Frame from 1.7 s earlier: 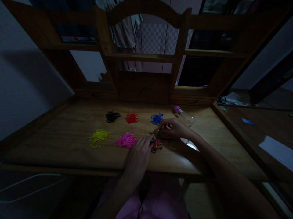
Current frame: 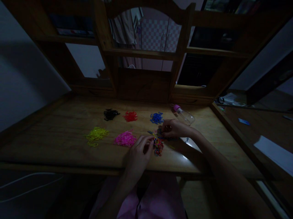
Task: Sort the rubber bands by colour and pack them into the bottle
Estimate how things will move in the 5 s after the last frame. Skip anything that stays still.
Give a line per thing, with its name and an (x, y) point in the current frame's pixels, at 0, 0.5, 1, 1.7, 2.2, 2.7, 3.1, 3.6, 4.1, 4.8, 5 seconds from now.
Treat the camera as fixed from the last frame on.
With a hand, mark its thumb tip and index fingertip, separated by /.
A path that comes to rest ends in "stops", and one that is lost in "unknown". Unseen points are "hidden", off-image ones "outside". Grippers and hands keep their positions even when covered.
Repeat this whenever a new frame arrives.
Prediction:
black rubber band: hidden hidden (159, 132) (156, 130) (135, 120) hidden hidden hidden hidden hidden hidden
left hand: (152, 142)/(155, 139) (151, 141)/(154, 139) (154, 134)/(160, 128) (96, 138)/(96, 135) (87, 145)/(90, 145) (92, 153)/(96, 151) (137, 154)/(140, 150) (151, 135)/(156, 135) (156, 138)/(159, 139) (160, 145)/(161, 149) (169, 145)/(175, 147)
right hand: (164, 135)/(164, 133) (162, 134)/(161, 131) (161, 137)/(159, 135) (160, 132)/(158, 129) (138, 121)/(138, 121) (122, 105)/(121, 105) (170, 112)/(166, 109) (178, 111)/(175, 108) (177, 112)/(173, 109) (168, 133)/(168, 134) (169, 128)/(167, 129)

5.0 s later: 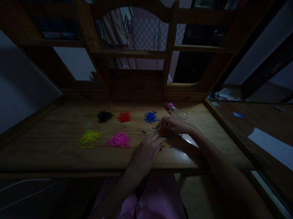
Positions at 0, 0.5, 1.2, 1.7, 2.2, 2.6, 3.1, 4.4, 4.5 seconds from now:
yellow rubber band: (166, 144) (162, 135) (155, 121) (122, 109) (91, 133) hidden hidden hidden hidden
left hand: (162, 143)/(168, 144) (167, 143)/(171, 146) (156, 123)/(155, 120) (125, 110)/(125, 110) (92, 131)/(93, 132) (102, 132)/(107, 132) (146, 148)/(151, 145) (143, 145)/(145, 146) (143, 142)/(144, 144)
right hand: (162, 126)/(161, 128) (161, 117)/(162, 118) (156, 121)/(157, 121) (156, 120)/(158, 120) (158, 119)/(158, 121) (160, 116)/(161, 119) (160, 121)/(160, 123) stops

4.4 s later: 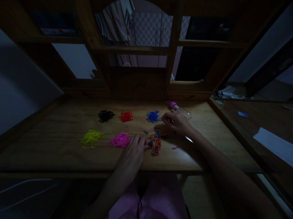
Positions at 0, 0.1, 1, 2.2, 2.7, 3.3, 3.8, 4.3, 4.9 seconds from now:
black rubber band: (150, 144) (149, 142) (149, 144) (145, 140) (124, 145) (107, 111) hidden hidden hidden
blue rubber band: (146, 132) (146, 132) (146, 132) (146, 132) (146, 132) (146, 132) (146, 132) (146, 132) (147, 117)
left hand: (145, 145)/(148, 147) (145, 143)/(147, 144) (148, 143)/(149, 143) (142, 140)/(145, 140) (121, 146)/(122, 146) (107, 115)/(108, 113) (136, 138)/(139, 140) (146, 132)/(144, 130) (147, 119)/(146, 119)
right hand: (165, 120)/(164, 122) (165, 120)/(164, 122) (164, 120)/(163, 122) (157, 130)/(156, 131) (158, 121)/(160, 123) (158, 123)/(158, 121) (160, 118)/(158, 116) (160, 127)/(159, 126) (159, 124)/(158, 122)

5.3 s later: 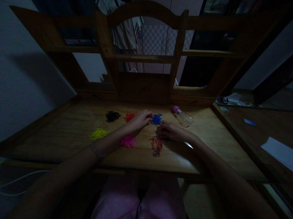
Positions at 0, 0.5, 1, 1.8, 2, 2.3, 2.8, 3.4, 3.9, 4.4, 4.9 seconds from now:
yellow rubber band: (151, 134) (151, 134) (151, 134) (151, 134) (150, 134) (143, 128) (98, 133) hidden hidden hidden hidden
left hand: (152, 120)/(154, 120) (155, 130)/(155, 131) (157, 133)/(157, 133) (141, 131)/(143, 130) (151, 133)/(152, 134) (145, 129)/(144, 132) (97, 136)/(97, 135) (100, 139)/(103, 140) (150, 142)/(158, 141) (150, 140)/(152, 143) (150, 143)/(154, 146)
right hand: (160, 133)/(159, 134) (160, 135)/(158, 132) (162, 125)/(161, 124) (168, 120)/(166, 121) (169, 119)/(167, 120) (170, 119)/(168, 120) (169, 120)/(166, 121) (169, 119)/(167, 120) stops

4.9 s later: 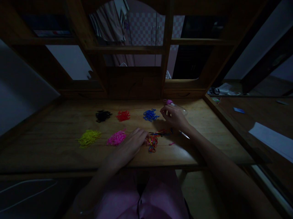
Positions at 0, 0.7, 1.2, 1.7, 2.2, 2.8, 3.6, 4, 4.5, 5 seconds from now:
small bunch of red and yellow rubber bands: hidden hidden (151, 133) (151, 128) (150, 125) (148, 123) (137, 115) hidden hidden hidden
left hand: (144, 140)/(148, 142) (148, 139)/(155, 138) (146, 137)/(152, 138) (150, 130)/(152, 128) (151, 126)/(151, 124) (146, 119)/(147, 120) (139, 117)/(140, 115) (141, 123)/(143, 124) unknown
right hand: (164, 113)/(162, 114) (164, 112)/(162, 113) (163, 113)/(162, 114) (163, 113)/(161, 115) (155, 128)/(155, 123) (155, 123)/(157, 122) (156, 118)/(155, 117) (154, 119)/(153, 119) (159, 113)/(157, 117) (160, 124)/(159, 122)

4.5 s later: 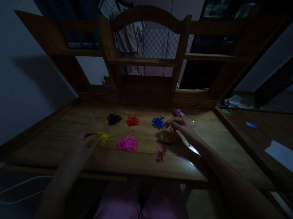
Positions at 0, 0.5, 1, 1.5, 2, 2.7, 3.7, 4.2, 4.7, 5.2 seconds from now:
red rubber band: hidden hidden hidden hidden hidden hidden (170, 137) (171, 131) (172, 127) (139, 120)
right hand: (169, 122)/(167, 125) (169, 133)/(168, 130) (171, 140)/(170, 138) (170, 137)/(170, 136) (164, 139)/(164, 137) (171, 139)/(171, 136) (176, 140)/(174, 138) (173, 132)/(171, 130) (174, 130)/(173, 132) (142, 119)/(141, 122)

